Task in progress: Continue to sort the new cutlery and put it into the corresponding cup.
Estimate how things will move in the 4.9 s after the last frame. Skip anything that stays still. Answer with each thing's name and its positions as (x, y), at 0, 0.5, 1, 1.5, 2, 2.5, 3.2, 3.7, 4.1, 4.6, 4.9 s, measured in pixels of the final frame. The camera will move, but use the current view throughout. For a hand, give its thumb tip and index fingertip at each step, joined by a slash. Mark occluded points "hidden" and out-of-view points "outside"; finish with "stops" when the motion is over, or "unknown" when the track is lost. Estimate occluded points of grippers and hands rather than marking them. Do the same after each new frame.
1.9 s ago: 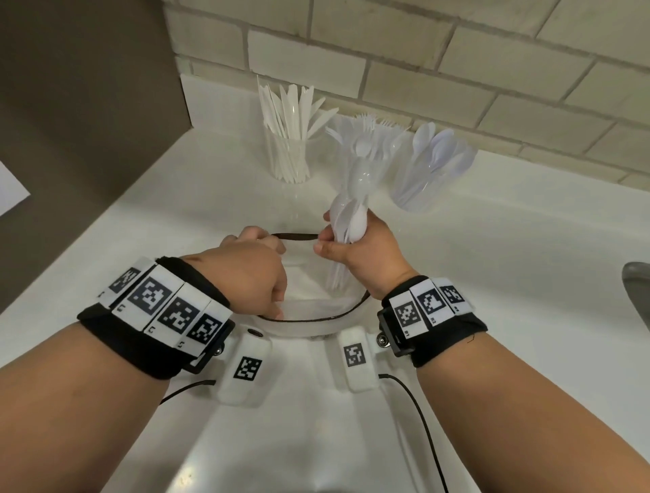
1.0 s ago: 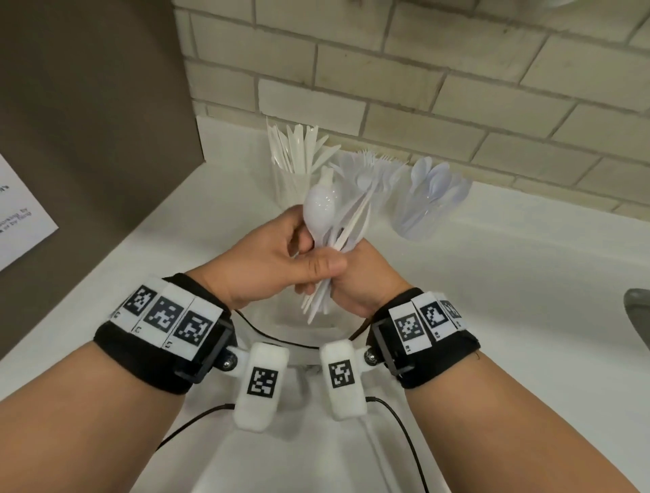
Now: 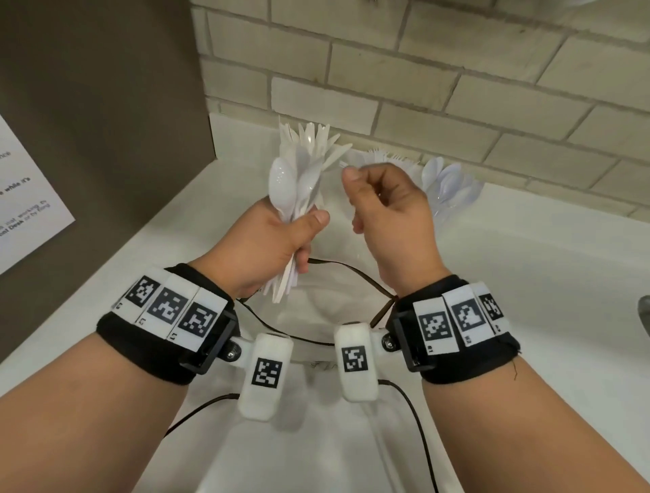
bunch of white plastic cutlery, mostly spoons: (290, 215) (314, 227) (325, 228) (320, 228) (312, 213) (317, 217) (322, 222) (312, 226) (311, 222) (312, 224) (292, 233)
bunch of white plastic knives: hidden hidden hidden (447, 146) (360, 195) (357, 189) (378, 190) (397, 170) (346, 197) (380, 189) (406, 114)
left hand: (328, 211)/(318, 223) (344, 235)/(335, 221) (344, 243)/(319, 227) (323, 245)/(308, 233) (327, 229)/(308, 214) (339, 239)/(315, 224) (330, 241)/(315, 230) (321, 239)/(303, 238) (321, 234)/(303, 222) (319, 238)/(307, 242) (303, 231)/(312, 243)
right hand: (346, 170)/(350, 189) (338, 181)/(339, 179) (355, 177)/(359, 199) (490, 92)/(460, 104) (318, 196)/(332, 204) (334, 181)/(329, 190) (347, 167)/(350, 182) (433, 113)/(416, 121) (303, 206)/(323, 208) (363, 161)/(364, 165) (406, 78)/(398, 73)

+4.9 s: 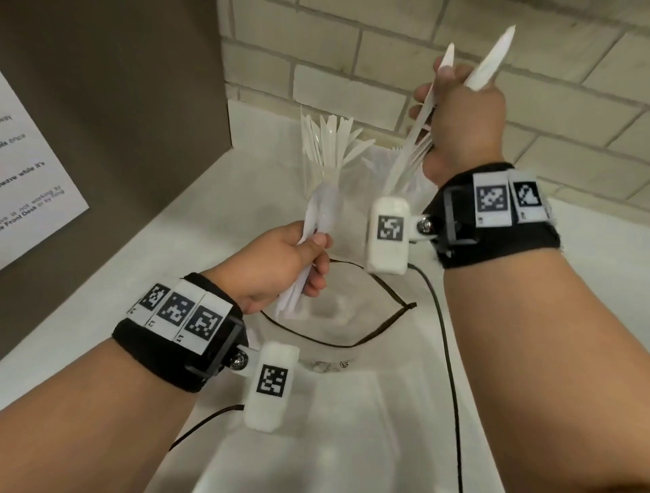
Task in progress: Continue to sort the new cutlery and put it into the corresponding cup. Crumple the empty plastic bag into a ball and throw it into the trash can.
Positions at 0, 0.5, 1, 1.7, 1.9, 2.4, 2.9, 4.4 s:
bunch of white plastic cutlery, mostly spoons: (313, 234) (286, 162) (293, 168) (378, 208) (381, 218) (390, 218) (400, 246) hidden
bunch of white plastic knives: (442, 112) (373, 69) hidden hidden hidden hidden hidden hidden
translucent plastic bag with dark zip rim: (335, 327) (335, 327) (335, 327) (335, 327) (335, 327) (335, 327) (335, 327) (330, 235)
left hand: (324, 232)/(333, 246) (294, 155)/(300, 173) (303, 160)/(308, 175) (408, 226)/(400, 233) (400, 213)/(401, 240) (395, 221)/(384, 241) (400, 263)/(387, 261) (312, 236)/(322, 239)
right hand: (447, 72)/(437, 67) (344, 58)/(355, 66) (336, 94)/(341, 97) (390, 195)/(387, 155) (406, 212)/(405, 179) (405, 191)/(388, 189) (413, 212)/(417, 189) (470, 190)/(470, 182)

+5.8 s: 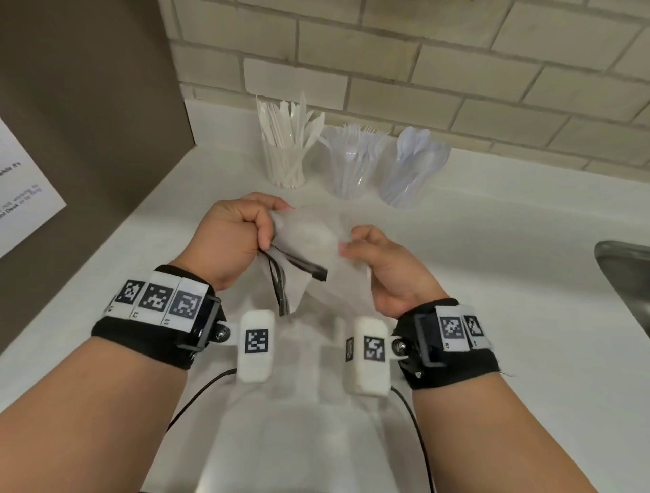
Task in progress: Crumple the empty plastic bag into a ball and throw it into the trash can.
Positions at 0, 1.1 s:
translucent plastic bag with dark zip rim: (313, 256) (314, 273)
left hand: (255, 249)/(269, 248) (292, 242)/(298, 260)
right hand: (336, 240)/(334, 227) (301, 297)/(318, 221)

